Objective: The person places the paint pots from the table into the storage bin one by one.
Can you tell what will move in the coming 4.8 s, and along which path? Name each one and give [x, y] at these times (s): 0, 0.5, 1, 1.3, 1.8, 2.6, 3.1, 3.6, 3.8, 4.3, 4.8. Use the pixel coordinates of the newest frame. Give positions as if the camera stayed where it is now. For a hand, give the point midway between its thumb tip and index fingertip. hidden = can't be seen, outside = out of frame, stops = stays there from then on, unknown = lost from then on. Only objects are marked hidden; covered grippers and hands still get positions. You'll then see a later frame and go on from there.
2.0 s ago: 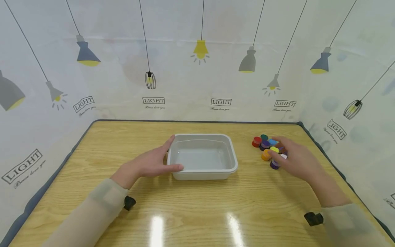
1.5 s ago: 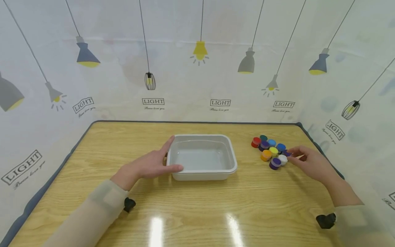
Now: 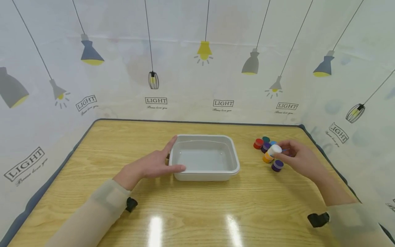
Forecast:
white paint pot: [275, 150] [243, 144] [219, 142] [207, 142] [196, 145] [188, 154] [183, 152] stops
right hand: [271, 150] [241, 143] [218, 142] [208, 142] [197, 145] [189, 152] [187, 150] [187, 151] [187, 150] [192, 140] [219, 137]

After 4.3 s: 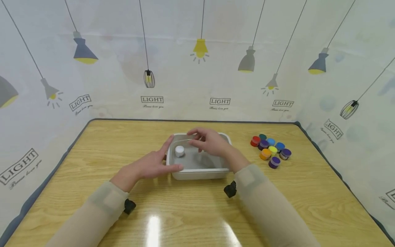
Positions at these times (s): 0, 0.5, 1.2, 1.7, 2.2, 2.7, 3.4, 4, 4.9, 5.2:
purple paint pot: [274, 163] [274, 163] [274, 163] [275, 163] [275, 163] [272, 163] [244, 147] [213, 147] [183, 151] [184, 152]
right hand: [189, 139] [217, 135] [262, 148] [272, 158] [271, 160] [268, 159] [242, 146] [214, 145] [185, 149] [185, 152]

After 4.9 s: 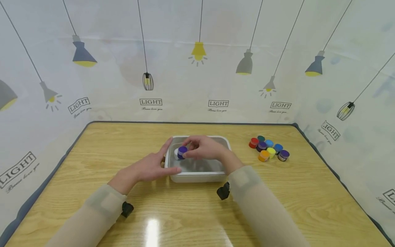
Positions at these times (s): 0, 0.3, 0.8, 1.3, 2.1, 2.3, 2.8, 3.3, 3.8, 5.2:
purple paint pot: [182, 153] [182, 154] [183, 159] [179, 162] stops
right hand: [184, 151] [184, 154] [185, 157] [183, 158] [184, 155] [189, 148] [229, 139] [270, 150] [279, 151] [279, 153]

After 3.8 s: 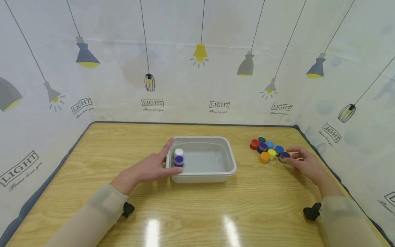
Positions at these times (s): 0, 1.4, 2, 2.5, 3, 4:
purple paint pot: [285, 157] [284, 157] [283, 157] [266, 151] [244, 147] [200, 154]
right hand: [280, 153] [280, 154] [280, 154] [264, 149] [243, 147] [201, 154]

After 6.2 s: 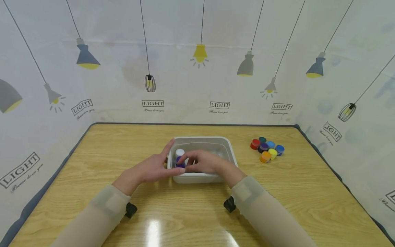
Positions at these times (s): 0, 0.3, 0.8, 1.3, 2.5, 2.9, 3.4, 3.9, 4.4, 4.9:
right hand: [182, 165] [182, 165] [183, 160] [198, 148] [269, 148] [278, 146] [278, 145] [275, 147] [276, 147] [281, 143]

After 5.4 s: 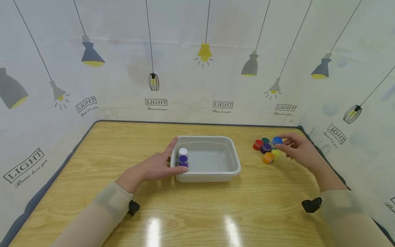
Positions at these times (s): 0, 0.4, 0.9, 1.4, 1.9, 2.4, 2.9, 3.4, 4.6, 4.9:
blue-lidded paint pot: [277, 142] [254, 143] [231, 146] [212, 147] [199, 150] [195, 155] stops
right hand: [273, 141] [252, 143] [230, 145] [213, 146] [200, 149] [195, 153] [195, 152] [195, 153] [193, 145] [202, 142]

